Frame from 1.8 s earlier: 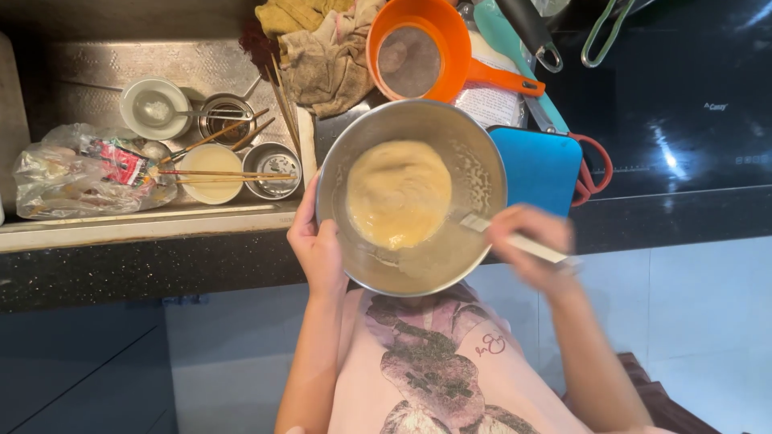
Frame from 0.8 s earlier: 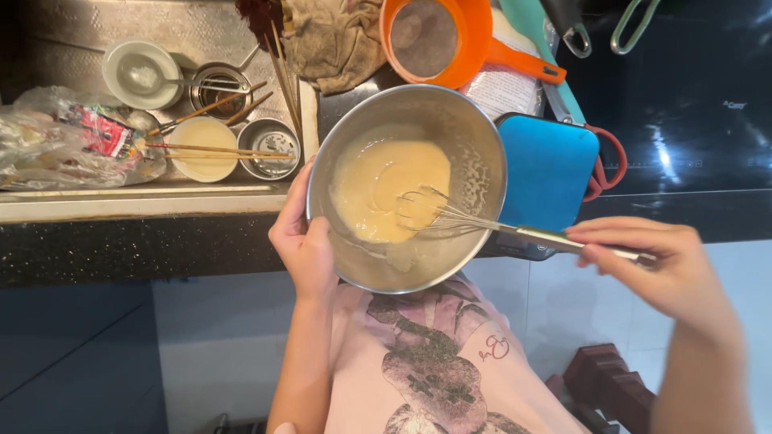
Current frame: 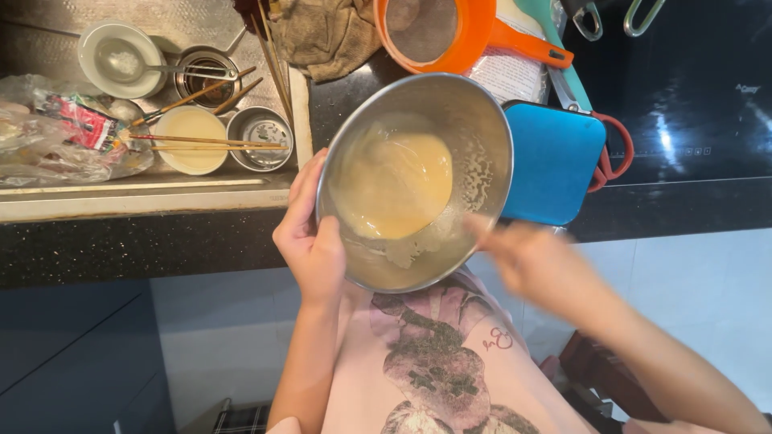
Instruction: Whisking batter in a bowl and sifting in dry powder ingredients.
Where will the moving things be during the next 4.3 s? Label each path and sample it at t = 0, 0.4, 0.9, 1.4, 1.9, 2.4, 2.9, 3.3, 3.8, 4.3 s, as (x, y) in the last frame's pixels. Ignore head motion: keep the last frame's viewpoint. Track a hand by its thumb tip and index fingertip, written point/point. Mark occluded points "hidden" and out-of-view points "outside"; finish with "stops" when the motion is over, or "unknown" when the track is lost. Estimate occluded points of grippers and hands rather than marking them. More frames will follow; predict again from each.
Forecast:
steel mixing bowl: (414, 182) (411, 194) (399, 195) (406, 190) (404, 182) (402, 175) (410, 180) (389, 186) (388, 186) (395, 186)
metal whisk: (458, 217) (496, 237) (466, 252) (491, 164) (477, 242) (464, 216) (467, 178) (463, 241) (458, 241) (448, 243)
left hand: (329, 220)/(325, 160) (325, 220)/(316, 169) (315, 218)/(307, 161) (321, 214)/(317, 160) (324, 208)/(313, 160) (322, 206)/(312, 151) (332, 209)/(328, 160) (308, 207)/(302, 161) (309, 208)/(292, 167) (315, 211)/(303, 161)
right hand: (494, 254)/(469, 224) (553, 260)/(516, 244) (506, 271)/(487, 256) (525, 188)/(512, 167) (509, 260)/(493, 254) (488, 233)/(494, 252) (499, 211)/(488, 191) (528, 260)/(488, 249) (494, 250)/(483, 248) (491, 261)/(473, 246)

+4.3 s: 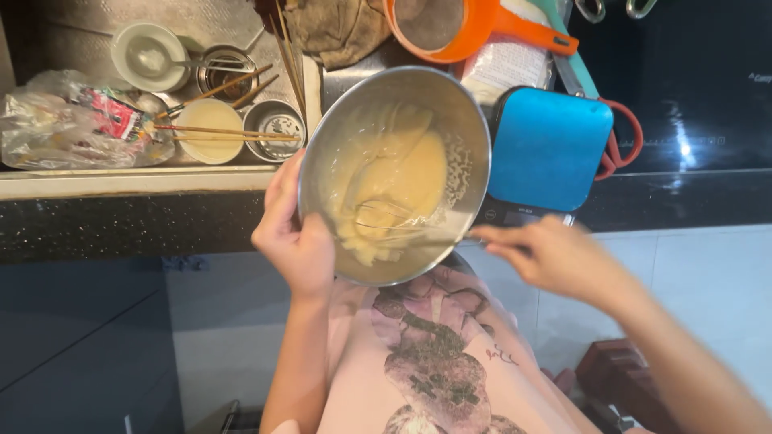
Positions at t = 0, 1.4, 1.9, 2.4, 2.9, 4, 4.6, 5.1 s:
steel mixing bowl: (394, 176) (391, 162) (383, 160) (393, 174) (384, 171) (382, 167) (387, 171) (387, 175)
metal whisk: (452, 235) (436, 251) (429, 242) (434, 243) (436, 242) (433, 246) (417, 250) (426, 232)
left hand: (315, 202)/(302, 152) (313, 200)/(304, 144) (302, 192)/(292, 147) (313, 205)/(301, 157) (304, 202)/(293, 155) (303, 211)/(288, 156) (306, 205)/(298, 151) (306, 213)/(300, 152)
right hand: (496, 252)/(478, 238) (495, 249)/(494, 269) (481, 245)/(472, 238) (493, 231)/(482, 228) (488, 221)/(487, 223) (473, 253)/(441, 253) (459, 273)/(440, 254) (461, 262)/(440, 251)

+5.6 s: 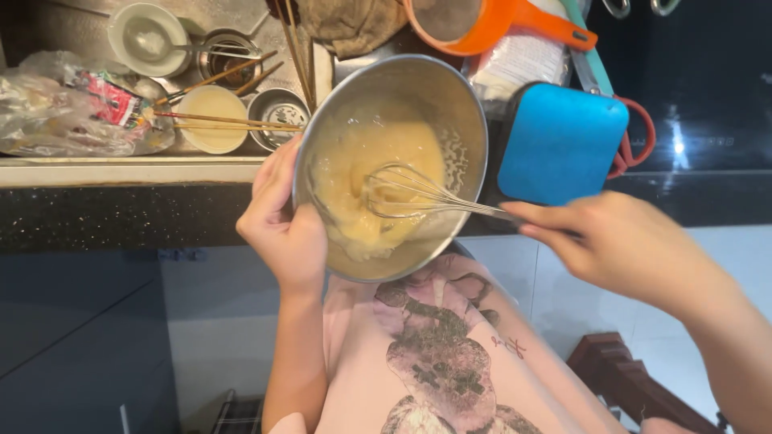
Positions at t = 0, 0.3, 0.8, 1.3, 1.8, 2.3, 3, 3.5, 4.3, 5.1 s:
steel mixing bowl: (391, 169) (398, 170) (397, 164) (394, 160) (405, 163) (416, 173) (409, 159) (422, 169) (406, 159) (405, 157)
metal whisk: (473, 207) (465, 231) (473, 211) (437, 244) (469, 176) (485, 215) (474, 162) (489, 168) (461, 224) (446, 244)
left hand: (311, 180)/(298, 137) (315, 188)/(309, 132) (314, 197)/(305, 143) (310, 197)/(296, 138) (321, 192)/(312, 142) (325, 201)/(340, 137) (332, 173)/(328, 125) (340, 182)/(362, 117) (319, 189)/(310, 137) (321, 188)/(309, 141)
right hand: (520, 239)/(503, 212) (546, 249)/(506, 219) (513, 236)/(505, 233) (489, 268)/(462, 272) (496, 217)/(491, 202) (516, 221)/(502, 204) (505, 206)/(494, 188) (523, 180)/(477, 163) (510, 251)/(485, 243) (500, 245)/(485, 239)

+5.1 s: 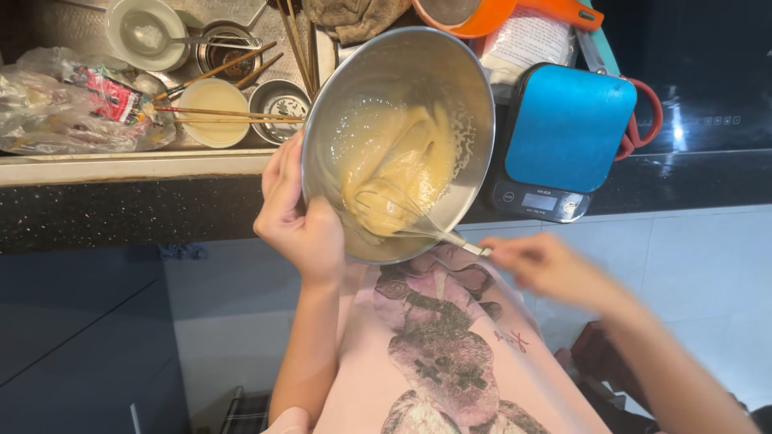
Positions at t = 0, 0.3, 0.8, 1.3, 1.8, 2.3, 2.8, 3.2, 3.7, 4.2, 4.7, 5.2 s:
steel mixing bowl: (399, 146) (402, 145) (405, 157) (359, 162) (379, 170) (392, 168) (387, 174) (390, 177) (390, 177) (390, 174) (391, 175) (395, 172)
metal whisk: (446, 236) (475, 198) (485, 165) (432, 202) (467, 204) stops
blue kitchen scale: (563, 141) (563, 141) (563, 141) (563, 141) (564, 139) (587, 132) (598, 153) stops
clear plastic packet of powders: (528, 45) (528, 45) (528, 45) (528, 45) (528, 45) (528, 45) (502, 52) (504, 33) (489, 29) (482, 46) (475, 34) (458, 19)
orange plastic sieve: (463, 12) (463, 12) (463, 12) (463, 12) (463, 12) (463, 12) (463, 12) outside outside outside outside outside
left hand: (316, 181)/(301, 133) (319, 178)/(306, 127) (323, 186)/(318, 132) (278, 203)/(248, 143) (299, 205)/(271, 148) (311, 196)/(290, 136) (306, 204)/(284, 144) (307, 202)/(288, 146) (307, 201)/(287, 145) stops
right hand: (501, 235)/(486, 230) (494, 230)/(487, 237) (517, 209)/(501, 192) (450, 252)/(430, 197) (473, 174)/(530, 106) (506, 170)/(562, 112) (478, 112)/(478, 98) (504, 82)/(509, 76) (490, 71)/(492, 62) (499, 100)/(502, 86) (493, 82)/(484, 50) (500, 50)/(491, 27)

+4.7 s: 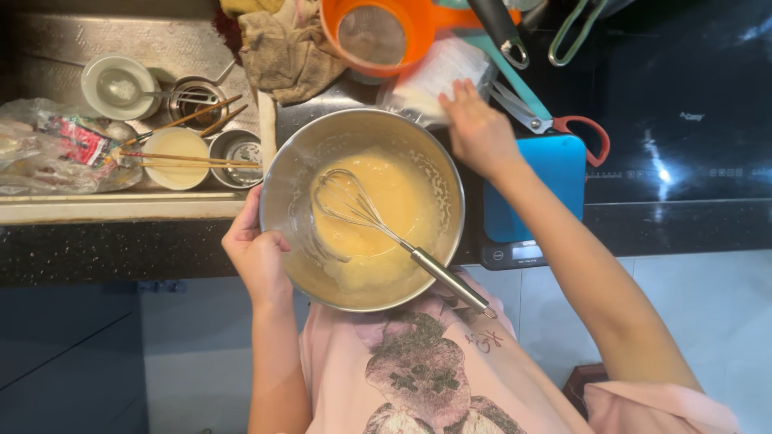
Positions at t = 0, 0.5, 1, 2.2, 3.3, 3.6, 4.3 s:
steel mixing bowl: (362, 210) (366, 206) (377, 197) (350, 149) (350, 149) (350, 149) hidden
blue kitchen scale: (540, 194) (540, 194) (540, 194) (540, 194) (645, 199) (491, 210) (359, 246)
clear plastic packet of powders: (437, 82) (416, 73) (454, 66) (420, 227) (313, 265) (243, 326) (267, 406)
orange plastic sieve: (378, 28) (372, 20) (386, 43) (386, 43) (386, 43) (386, 43) hidden
left hand: (281, 236)/(261, 181) (284, 232)/(265, 180) (295, 224)/(278, 168) (383, 271)/(359, 228) (298, 310)/(260, 275) (243, 366)/(207, 347) (284, 429)/(258, 430)
right hand: (456, 124)/(445, 96) (454, 100)/(444, 80) (523, 63)/(503, 46) (568, 254)/(553, 230) (703, 237)/(727, 213) (561, 229)/(560, 210) (393, 214)/(393, 206)

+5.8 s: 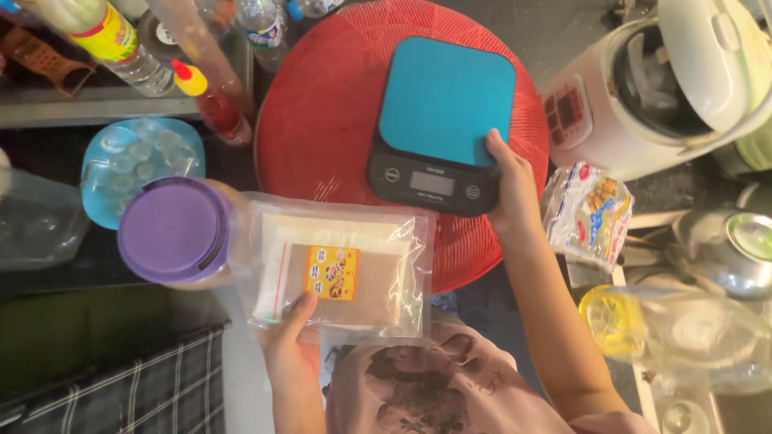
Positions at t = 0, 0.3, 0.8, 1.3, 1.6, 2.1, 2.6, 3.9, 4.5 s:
blue kitchen scale: (443, 124) (409, 57) outside (480, 6) (473, 50) (487, 46) (498, 38) hidden hidden
clear plastic packet of powders: (333, 270) (271, 178) (319, 82) outside (416, 21) (431, 34) (433, 16) (457, 327) outside
left hand: (310, 299)/(292, 274) (240, 202)/(222, 177) (287, 86)/(281, 66) outside (398, 7)/outside (415, 20)/(412, 6) (412, 2)/outside (458, 282)/(473, 263) (501, 302)/(509, 317)
right hand: (497, 135)/(477, 140) (458, 73)/(437, 75) (455, 12)/(452, 7) (483, 20)/(472, 24) (461, 56)/(450, 54) (474, 44)/(463, 47) (503, 52)/(494, 59) (481, 368)/(493, 348) outside

